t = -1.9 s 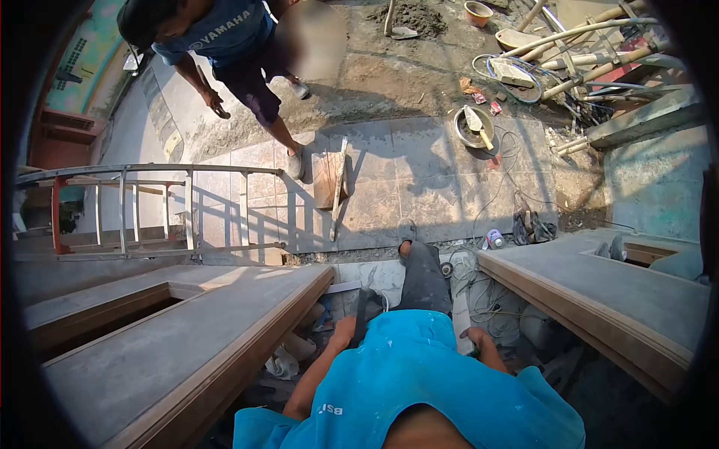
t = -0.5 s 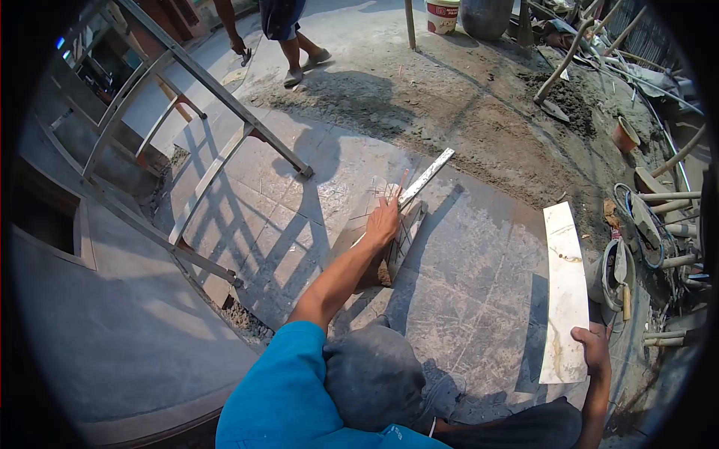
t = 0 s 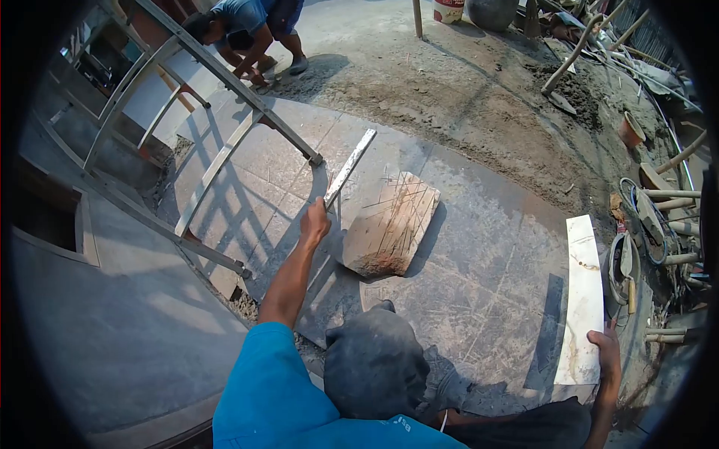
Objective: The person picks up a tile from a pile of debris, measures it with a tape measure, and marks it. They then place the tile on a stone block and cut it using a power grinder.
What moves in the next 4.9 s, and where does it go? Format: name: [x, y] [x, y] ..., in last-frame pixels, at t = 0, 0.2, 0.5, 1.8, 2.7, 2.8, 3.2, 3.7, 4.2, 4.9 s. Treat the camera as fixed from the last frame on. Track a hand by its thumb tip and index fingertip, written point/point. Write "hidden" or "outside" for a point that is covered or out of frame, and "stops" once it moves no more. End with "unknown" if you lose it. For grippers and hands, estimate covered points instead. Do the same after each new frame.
white marble-patterned tile: [584, 301] [581, 296] [591, 299] [513, 267] [513, 253] [513, 253] [513, 253] [513, 253] [514, 253] [478, 246]
long metal straightedge: [326, 202] [324, 216] [360, 205] [414, 242] stops
green and black tape measure: hidden hidden hidden hidden hidden [512, 313] [535, 341] [488, 317] [464, 339] [446, 326]
left hand: [325, 212]/[323, 204] [336, 219]/[326, 211] [375, 218]/[363, 209] [471, 252]/[463, 230] [386, 385]/[380, 360] [395, 393]/[391, 373] [514, 326]/[507, 319] [504, 307]/[499, 304] [475, 336]/[477, 322] [449, 310]/[455, 306]
right hand: [595, 336]/[585, 321] [592, 331]/[579, 324] [595, 335]/[587, 333] [509, 289]/[500, 289] [523, 276]/[517, 289] [532, 280]/[519, 296] [548, 319]/[542, 313] [519, 297]/[530, 287] [509, 286]/[528, 280] [486, 283]/[501, 280]

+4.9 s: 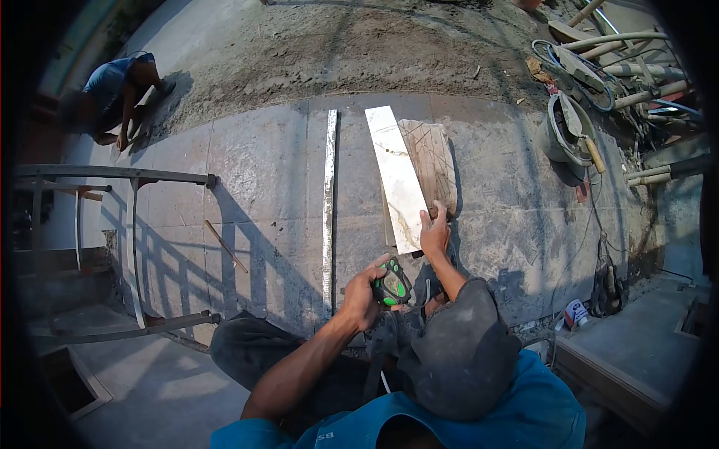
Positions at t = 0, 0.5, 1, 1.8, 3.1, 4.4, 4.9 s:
green and black tape measure: [391, 285] [382, 280] [381, 281] [359, 252] [368, 251] stops
left hand: [384, 270]/[393, 258] [393, 264]/[393, 265] [400, 286]/[392, 264] [376, 251]/[372, 251] [378, 245]/[381, 242] stops
right hand: [422, 212]/[438, 200] [434, 229]/[439, 225] [423, 267]/[421, 268] [430, 244]/[429, 238] stops

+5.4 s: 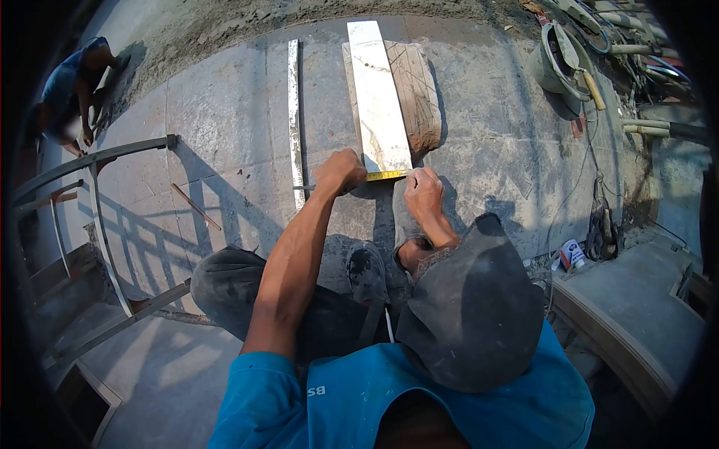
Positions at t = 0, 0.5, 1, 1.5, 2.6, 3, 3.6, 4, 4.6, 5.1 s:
white marble-patterned tile: [377, 94] [377, 94] [377, 94] [377, 94] [373, 92] [379, 115] stops
green and black tape measure: [344, 186] [344, 184] [330, 190] [317, 187] [287, 113] [281, 131] [318, 71] [316, 69] [320, 67] [323, 67]
left hand: [356, 174]/[350, 171] [359, 174]/[352, 172] [348, 185]/[348, 179] [336, 177]/[334, 173] [306, 89]/[304, 93] [300, 104]/[297, 107] [333, 58]/[329, 63] [339, 58]/[335, 61] [342, 56]/[343, 54] [345, 56]/[346, 53]
right hand: [411, 174]/[410, 174] [412, 177]/[411, 175] [424, 176]/[425, 173] [428, 165]/[430, 166] [351, 85]/[368, 61] [359, 108]/[373, 86] [381, 54]/[379, 47] stops

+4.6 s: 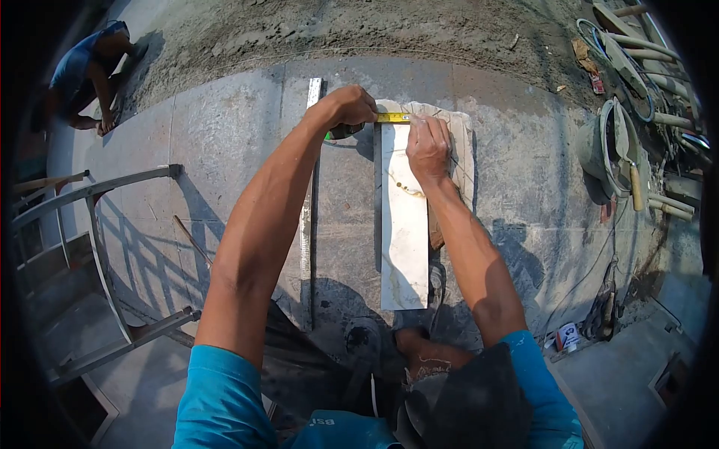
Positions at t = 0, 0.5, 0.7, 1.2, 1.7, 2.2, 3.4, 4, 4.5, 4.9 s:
green and black tape measure: [344, 129] [347, 129] [347, 130] [347, 130] [348, 129] [349, 128] [348, 128] [350, 128] [358, 252] [468, 319]
left hand: [372, 120]/[374, 115] [376, 121]/[377, 113] [374, 121]/[376, 115] [374, 123]/[377, 115] [374, 121]/[379, 115] [373, 119]/[379, 114] [372, 120]/[376, 113] [374, 121]/[373, 116] [385, 227]/[383, 221] [416, 263]/[390, 237]
right hand: [416, 124]/[414, 118] [414, 124]/[414, 118] [415, 124]/[414, 119] [414, 124]/[414, 122] [414, 124]/[413, 119] [413, 125]/[412, 120] [412, 125]/[411, 113] [416, 123]/[415, 115] [377, 273]/[385, 238] [447, 329]/[475, 299]

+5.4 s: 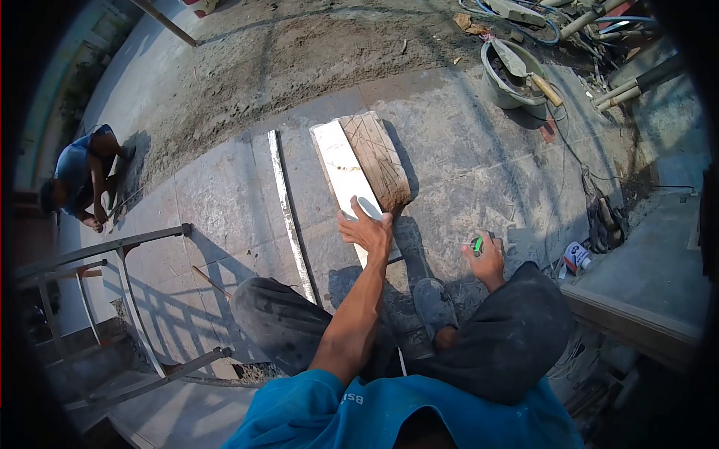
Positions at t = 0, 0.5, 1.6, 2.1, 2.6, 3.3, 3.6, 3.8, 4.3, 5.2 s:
white marble-patterned tile: [351, 189] [346, 177] [355, 180] [355, 169] stops
long metal straightedge: [290, 224] [290, 224] [290, 224] [292, 224] [328, 191] [367, 191] [371, 188] [368, 181] [371, 179] [383, 184]
green and black tape measure: [480, 246] [502, 218] stops
left hand: [385, 216]/[353, 198] [377, 202]/[344, 189] [305, 239]/[294, 243] [308, 258]/[295, 257] [351, 211]/[341, 216] [388, 196]/[367, 204] [376, 180]/[351, 174] [371, 166]/[348, 155] [370, 166]/[350, 154] [374, 163]/[352, 148]
right hand: [467, 249]/[480, 232] [491, 217]/[502, 201] [356, 205]/[365, 178] [347, 184]/[354, 159] [389, 263]/[386, 245] [413, 242]/[407, 233] [417, 243]/[411, 234] [419, 240]/[413, 231] [420, 241]/[416, 232] [433, 237]/[429, 229]

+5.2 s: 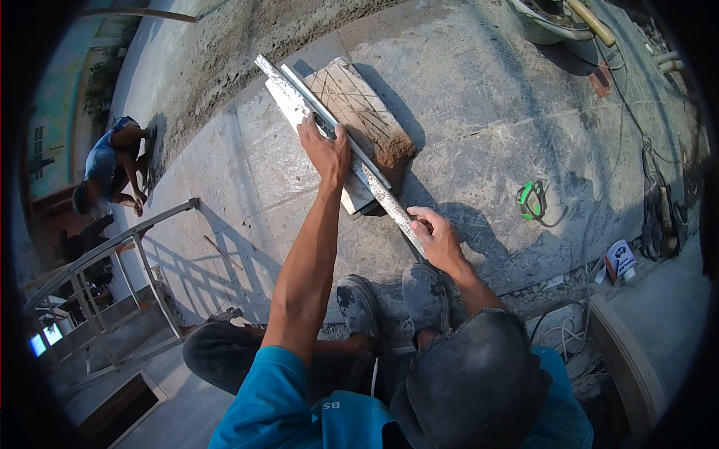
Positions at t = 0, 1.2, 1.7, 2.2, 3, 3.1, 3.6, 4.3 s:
right hand: [414, 223]/[411, 210] [412, 224]/[409, 211] [412, 224]/[409, 211] [412, 225]/[409, 212] [582, 354]/[552, 316] [578, 391]/[551, 380] [556, 404]/[526, 399] [554, 395]/[526, 397]

